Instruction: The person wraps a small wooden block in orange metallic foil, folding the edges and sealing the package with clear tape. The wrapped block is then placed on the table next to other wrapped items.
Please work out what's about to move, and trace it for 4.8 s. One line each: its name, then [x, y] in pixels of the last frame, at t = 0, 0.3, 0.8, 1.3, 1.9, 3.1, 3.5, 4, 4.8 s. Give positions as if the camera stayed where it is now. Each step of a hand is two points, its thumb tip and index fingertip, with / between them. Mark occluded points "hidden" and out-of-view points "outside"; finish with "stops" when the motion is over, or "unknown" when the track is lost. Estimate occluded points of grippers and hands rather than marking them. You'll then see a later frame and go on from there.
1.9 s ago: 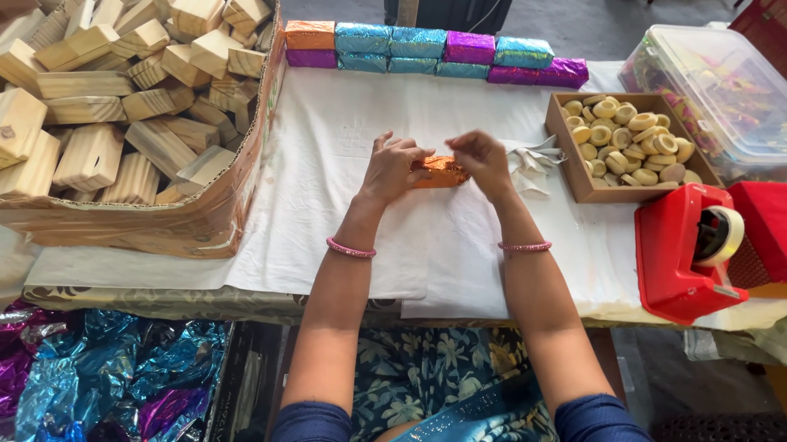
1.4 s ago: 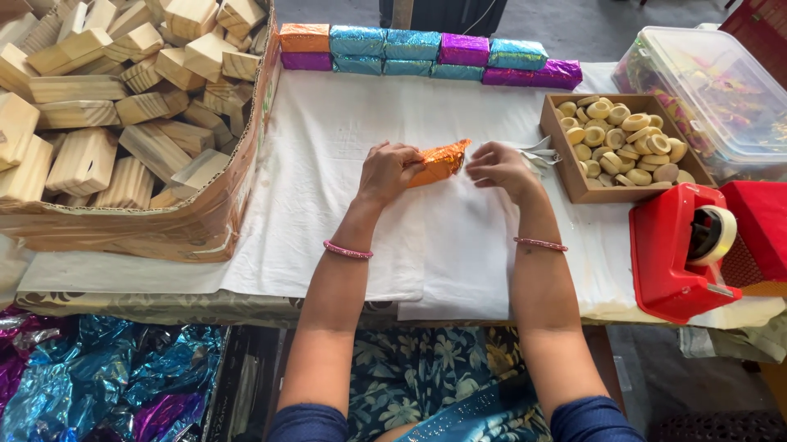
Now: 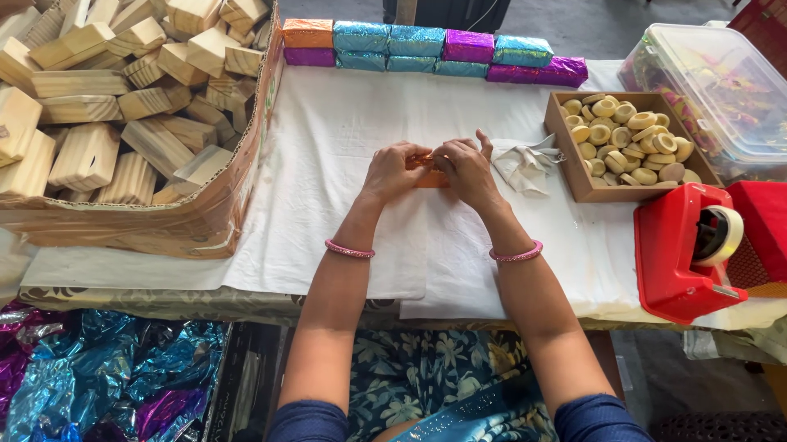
orange foil-wrapped block: [430, 172] [427, 170] [433, 173] [429, 171] [424, 173] [432, 168] [453, 166] stops
piece of clear tape: hidden hidden hidden hidden hidden hidden hidden [775, 258] [615, 300]
left hand: [428, 166]/[429, 150] [424, 164]/[424, 145] [425, 170]/[424, 159] [420, 165]/[423, 158] [420, 164]/[425, 159] [425, 169]/[424, 166] [437, 168]/[437, 162] stops
right hand: [437, 161]/[434, 160] [438, 154]/[434, 153] [433, 172]/[440, 142] [433, 164]/[430, 157] [432, 176]/[430, 160] [439, 174]/[443, 167] [689, 234]/[717, 224] outside/[781, 267] [622, 303]/[622, 300]

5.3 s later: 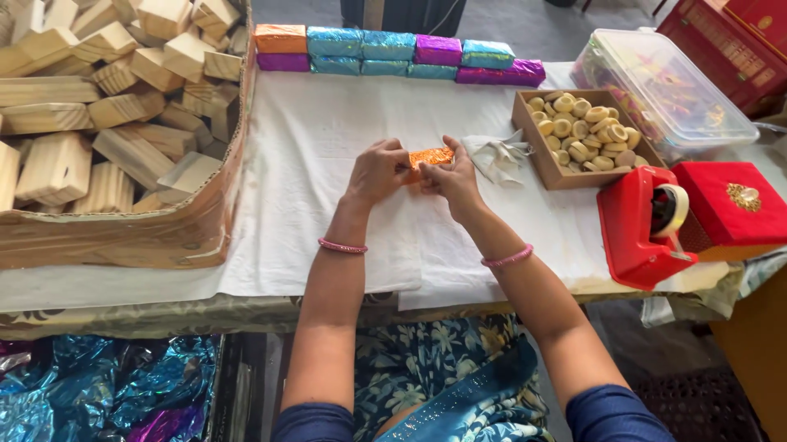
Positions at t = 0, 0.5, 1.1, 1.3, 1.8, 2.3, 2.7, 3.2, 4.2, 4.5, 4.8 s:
orange foil-wrapped block: [428, 163] [423, 162] [418, 162] [414, 161] [407, 163] [407, 145] [411, 150] [415, 159] [410, 158] [411, 160] [412, 165]
left hand: [409, 169]/[406, 167] [407, 168]/[404, 160] [415, 171]/[409, 161] [412, 169]/[405, 147] [395, 183]/[387, 140] [408, 143]/[383, 115] [412, 144]/[395, 134] [416, 149]/[417, 142] [408, 134]/[412, 136] [415, 143]/[413, 137] [409, 142]/[414, 136]
right hand: [423, 165]/[442, 139] [418, 161]/[443, 145] [432, 139]/[448, 113] [432, 134]/[434, 111] [431, 142]/[434, 117] [414, 147]/[424, 125] [424, 144]/[428, 132] [424, 146]/[425, 141] [412, 156]/[415, 137] [438, 137]/[440, 121] [415, 158]/[423, 124]

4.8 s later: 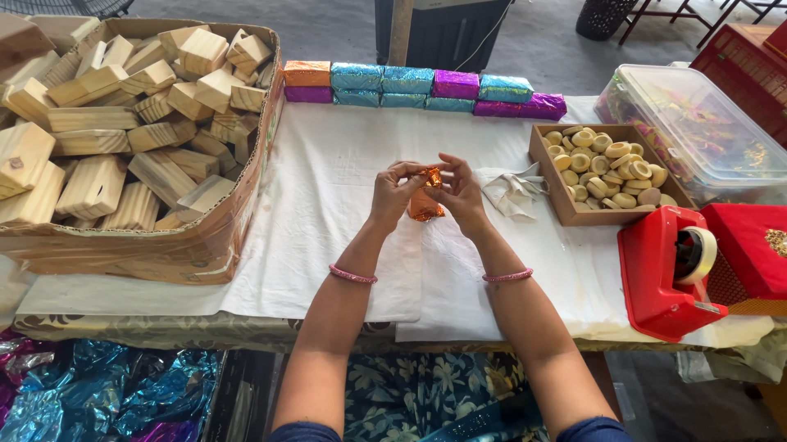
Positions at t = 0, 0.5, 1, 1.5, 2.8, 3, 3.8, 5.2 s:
piece of clear tape: hidden hidden hidden [694, 292] [684, 340] [663, 342] hidden hidden
left hand: [424, 174]/[429, 169] [425, 174]/[431, 170] [431, 193]/[435, 175] [430, 192]/[432, 179] [439, 190]/[439, 177] [440, 188]/[440, 177] [437, 199]/[436, 155] [449, 189]/[435, 177]
right hand: [428, 190]/[438, 157] [426, 192]/[431, 181] [449, 194]/[442, 187] [705, 293]/[726, 295] [683, 333]/[692, 337] [656, 346]/[664, 344] [451, 181]/[477, 165] [449, 200]/[464, 177]

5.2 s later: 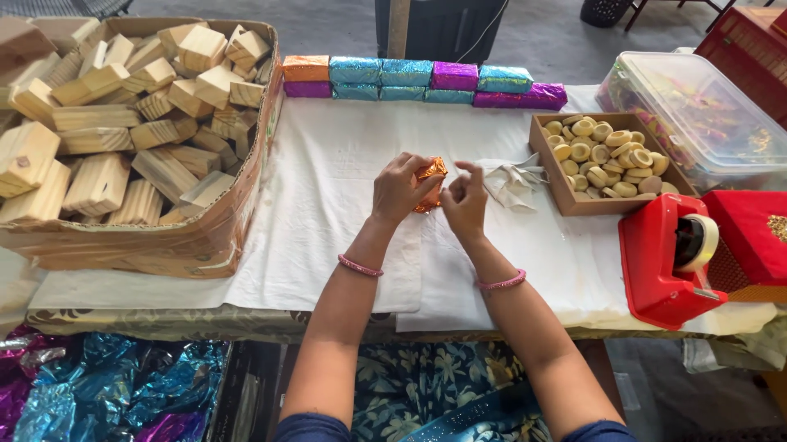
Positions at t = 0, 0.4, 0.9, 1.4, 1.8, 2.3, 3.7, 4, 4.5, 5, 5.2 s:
orange foil-wrapped block: [429, 185] [417, 169] [426, 171] [428, 172] [434, 178] [437, 182] [428, 177] [428, 181] [435, 189] stops
left hand: [442, 176]/[429, 164] [426, 168]/[404, 139] [439, 193]/[426, 161] [432, 184]/[429, 152] [435, 192]/[440, 155] [429, 188]/[435, 163] [436, 192]/[414, 163] [439, 195]/[427, 163] [435, 178]/[436, 174] [440, 186]/[439, 173] [444, 186]/[442, 179]
right hand: [443, 188]/[458, 165] [453, 170]/[472, 162] [440, 186]/[452, 157] [414, 196]/[437, 168] [444, 185]/[440, 183] [466, 171]/[478, 160] [435, 181]/[448, 171] [439, 181]/[443, 168] [450, 180]/[458, 168] [450, 172]/[446, 177] [449, 174]/[448, 169]

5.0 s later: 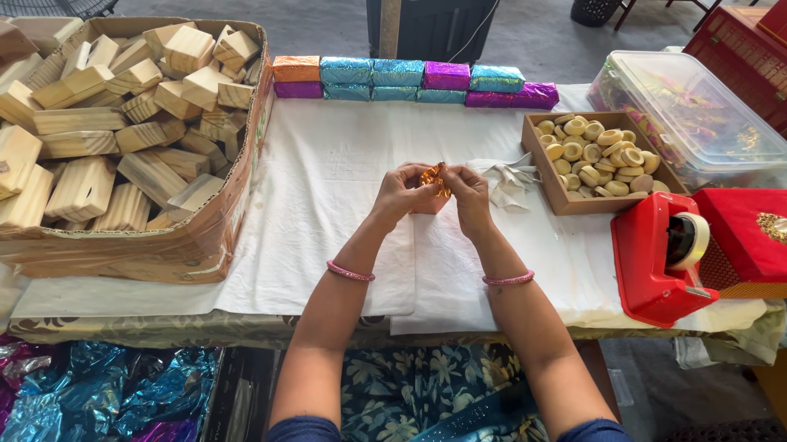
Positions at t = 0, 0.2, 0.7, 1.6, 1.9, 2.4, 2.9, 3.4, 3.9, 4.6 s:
orange foil-wrapped block: [432, 190] [433, 191] [434, 190] [429, 194] [430, 195] [428, 200] [428, 197] [444, 193] stops
piece of clear tape: hidden hidden hidden hidden hidden hidden hidden hidden [712, 275] [708, 314]
left hand: [436, 185]/[435, 172] [441, 185]/[438, 179] [438, 185]/[439, 178] [432, 178]/[434, 176] [431, 177]/[434, 174] [427, 184]/[428, 183] [433, 201]/[437, 168] [447, 193]/[450, 180] [453, 187]/[454, 185] [453, 182]/[455, 181]
right hand: [446, 170]/[442, 176] [446, 173]/[444, 168] [455, 166]/[443, 166] [445, 179]/[440, 169] [447, 182]/[443, 172] [439, 187]/[436, 180] [440, 196]/[437, 187] [543, 262]/[552, 252] [735, 280]/[718, 281] [715, 300]/[714, 292]

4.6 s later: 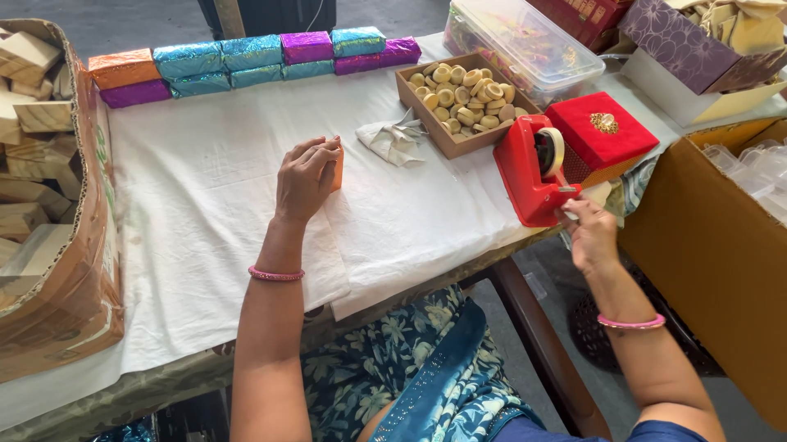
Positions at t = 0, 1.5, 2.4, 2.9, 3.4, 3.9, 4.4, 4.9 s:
orange foil-wrapped block: [333, 166] [327, 161] [323, 164] [314, 155] [309, 181] [304, 172] [416, 42] [416, 53]
left hand: [335, 157]/[337, 155] [333, 165]/[306, 120] [330, 159]/[322, 153] [315, 174]/[283, 125] [337, 211]/[296, 153] [320, 188]/[297, 151] [391, 229]/[373, 190] [398, 239]/[382, 208]
right hand: [571, 202]/[569, 196] [333, 147]/[345, 127] [334, 177]/[351, 140] [337, 132]/[342, 113] [312, 187]/[310, 151] [315, 191]/[313, 152] [423, 47]/[405, 18] [418, 57]/[407, 40]

